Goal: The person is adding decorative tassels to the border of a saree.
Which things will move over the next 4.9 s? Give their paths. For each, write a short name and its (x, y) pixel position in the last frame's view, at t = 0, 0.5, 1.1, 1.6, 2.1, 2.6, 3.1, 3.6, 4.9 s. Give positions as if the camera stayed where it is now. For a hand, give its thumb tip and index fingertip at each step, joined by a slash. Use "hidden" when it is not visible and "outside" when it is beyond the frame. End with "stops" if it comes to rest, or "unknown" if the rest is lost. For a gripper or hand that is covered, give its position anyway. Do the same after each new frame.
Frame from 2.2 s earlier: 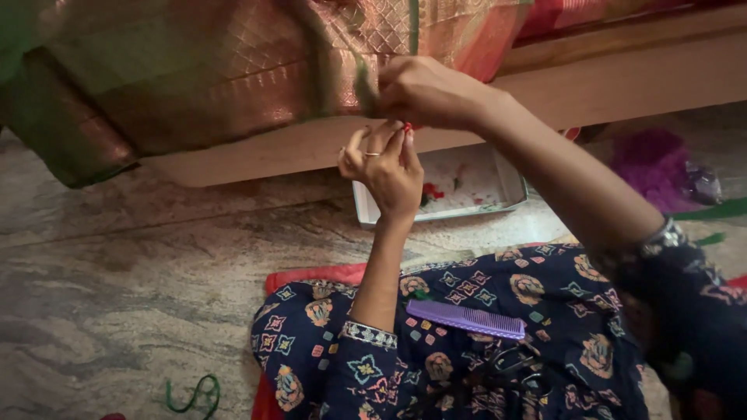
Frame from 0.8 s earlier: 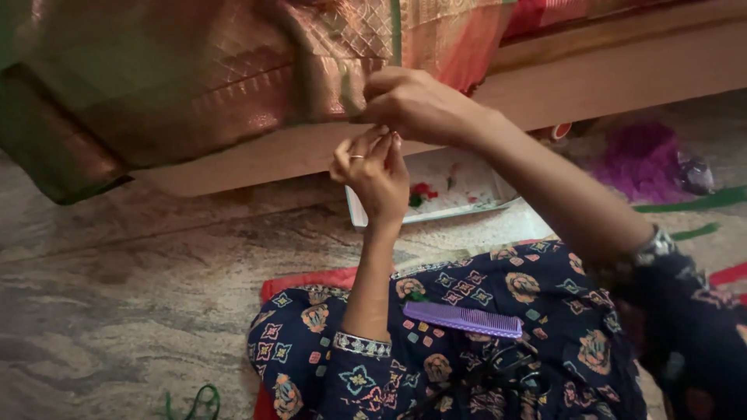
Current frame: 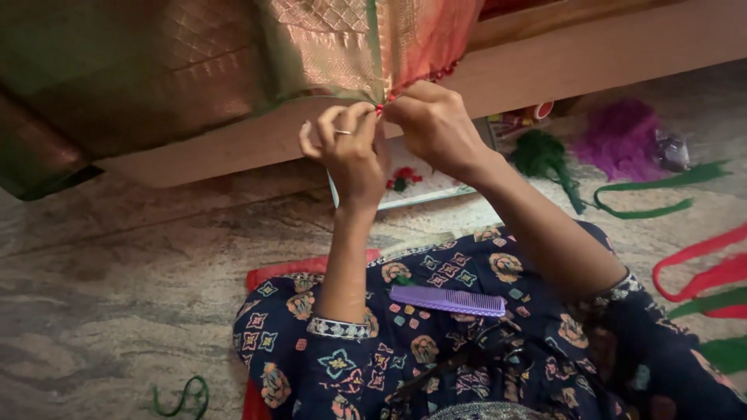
red thread bundle with needle: (379, 114) (382, 115) (387, 121) (388, 126) (392, 134) (397, 134) (392, 131) (394, 123) (388, 128)
left hand: (380, 117)/(378, 116) (380, 116)/(379, 118) (385, 117)/(380, 121) (381, 116)/(385, 100) (385, 116)/(387, 109) (386, 110)/(382, 108) (380, 109)/(381, 110) (385, 100)/(386, 102) (378, 105)/(377, 103)
right hand: (397, 117)/(387, 110) (399, 126)/(397, 116) (395, 109)/(392, 112) (393, 104)/(391, 109) (399, 116)/(402, 115) (396, 118)/(396, 108) (405, 118)/(409, 119) (405, 114)/(407, 115) (395, 113)/(396, 112)

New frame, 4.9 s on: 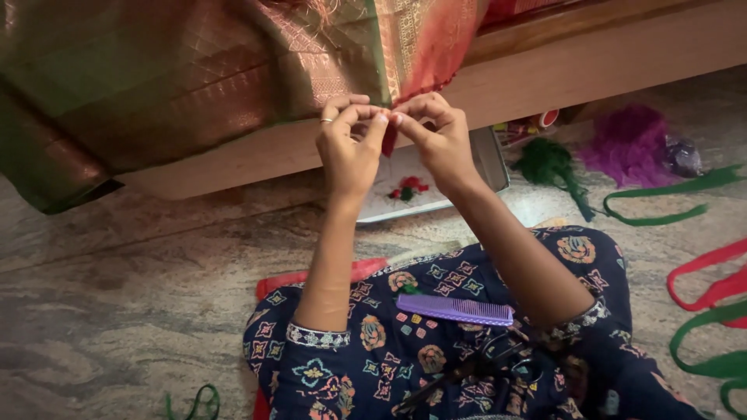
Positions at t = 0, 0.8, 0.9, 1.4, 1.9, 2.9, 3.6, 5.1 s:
red thread bundle with needle: (389, 135) (396, 127) (395, 132) (387, 125) (391, 105) (387, 136) (390, 138) (388, 131)
green and red silk saree with gold border: (245, 70) (246, 71) (248, 71) (266, 73) (267, 66) (245, 64) (239, 67) (259, 71)
left hand: (378, 113)/(378, 112) (382, 84)/(396, 108) (379, 86)/(389, 111) (368, 111)/(367, 92) (389, 116)/(392, 112) (381, 122)/(382, 119) (398, 115)/(402, 114) (378, 125)/(378, 117)
right hand: (395, 121)/(396, 119) (399, 90)/(403, 94) (399, 93)/(403, 97) (429, 227)/(430, 226) (505, 356)/(485, 343) (446, 78)/(439, 80) (434, 97)/(431, 91) (445, 238)/(436, 241)

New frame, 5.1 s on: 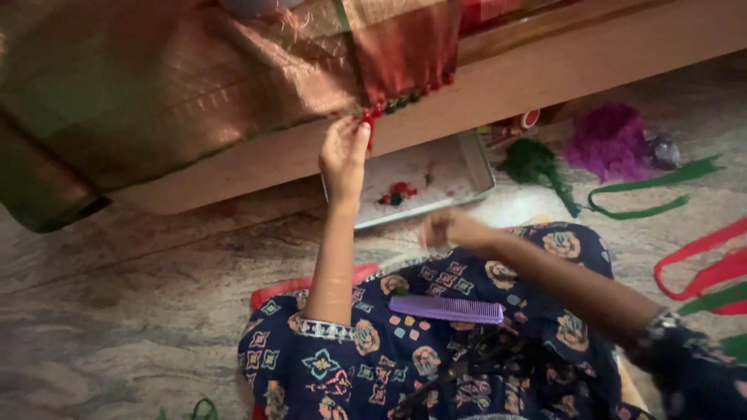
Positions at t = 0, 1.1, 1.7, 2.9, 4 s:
green and red silk saree with gold border: (236, 76) (223, 76) (219, 75) (218, 71) (258, 80)
left hand: (360, 124)/(359, 117) (348, 113)/(345, 113) (347, 108)/(347, 114) (356, 121)/(357, 125) (349, 112)/(354, 111)
right hand: (434, 234)/(425, 238) (382, 115)/(378, 97) (384, 113)/(386, 110) (374, 118)/(374, 115) (493, 350)/(471, 336)

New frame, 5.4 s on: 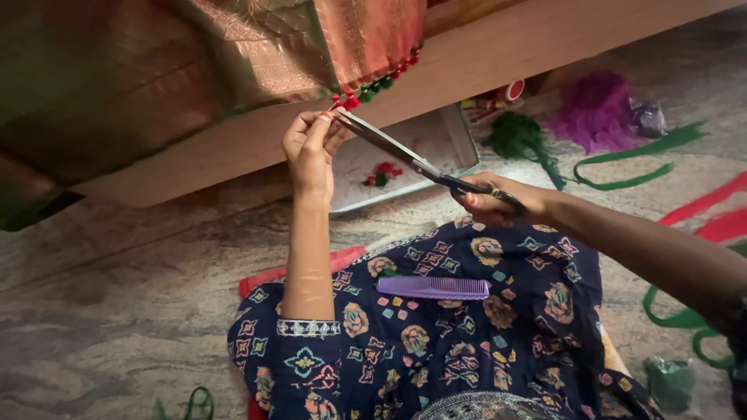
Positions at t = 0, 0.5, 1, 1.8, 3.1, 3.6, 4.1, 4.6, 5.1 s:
black-handled scissors: (430, 171) (422, 162) (422, 156) (443, 165) (453, 124) (435, 104) (412, 102) (410, 103) (414, 114)
red thread bundle with needle: (337, 110) (336, 112) (335, 114) (336, 117) (337, 128) (334, 138) (338, 139) stops
green and red silk saree with gold border: (212, 64) (204, 65) (202, 70) (207, 70) (203, 75) (199, 72) (196, 71) (195, 74) (204, 73)
left hand: (323, 114)/(327, 117) (326, 117)/(328, 120) (327, 117)/(329, 120) (322, 104)/(311, 95) (332, 104)/(344, 107) (333, 114)/(347, 114) (336, 118)/(350, 120) stops
right hand: (470, 199)/(478, 206) (458, 186)/(468, 198) (453, 189)/(469, 193) (470, 192)/(487, 196) (493, 162)/(504, 155) (490, 152)/(509, 118) (467, 142)/(490, 107) (471, 141)/(489, 106) (468, 152)/(482, 128)

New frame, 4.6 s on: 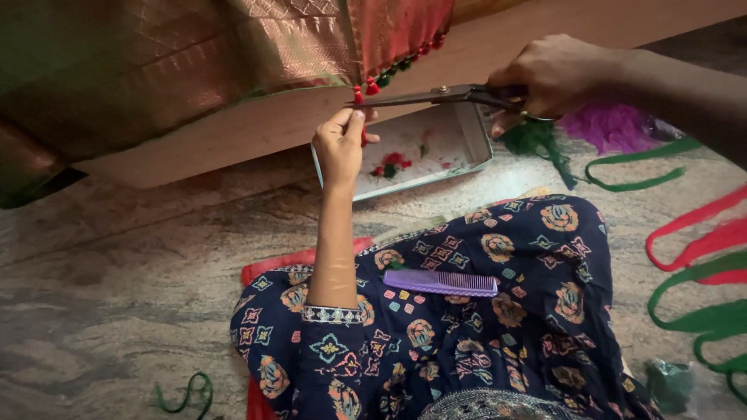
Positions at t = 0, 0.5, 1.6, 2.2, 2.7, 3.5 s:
black-handled scissors: (446, 94) (445, 106) (466, 343) stops
red thread bundle with needle: (362, 132) (363, 132) (374, 159) (541, 215) (528, 210) (528, 210)
green and red silk saree with gold border: (224, 52) (233, 51) (233, 51) (233, 51) (233, 51) (196, 33)
left hand: (359, 108)/(373, 110) (357, 109)/(370, 110) (356, 150)/(365, 148) (365, 157)/(358, 157) (346, 100)/(344, 80) (347, 92)/(347, 91)
right hand: (498, 137)/(517, 103) (492, 149)/(507, 125) (390, 186)/(393, 197) (558, 257)/(562, 251) (527, 199)/(549, 200) (375, 110)/(372, 113)

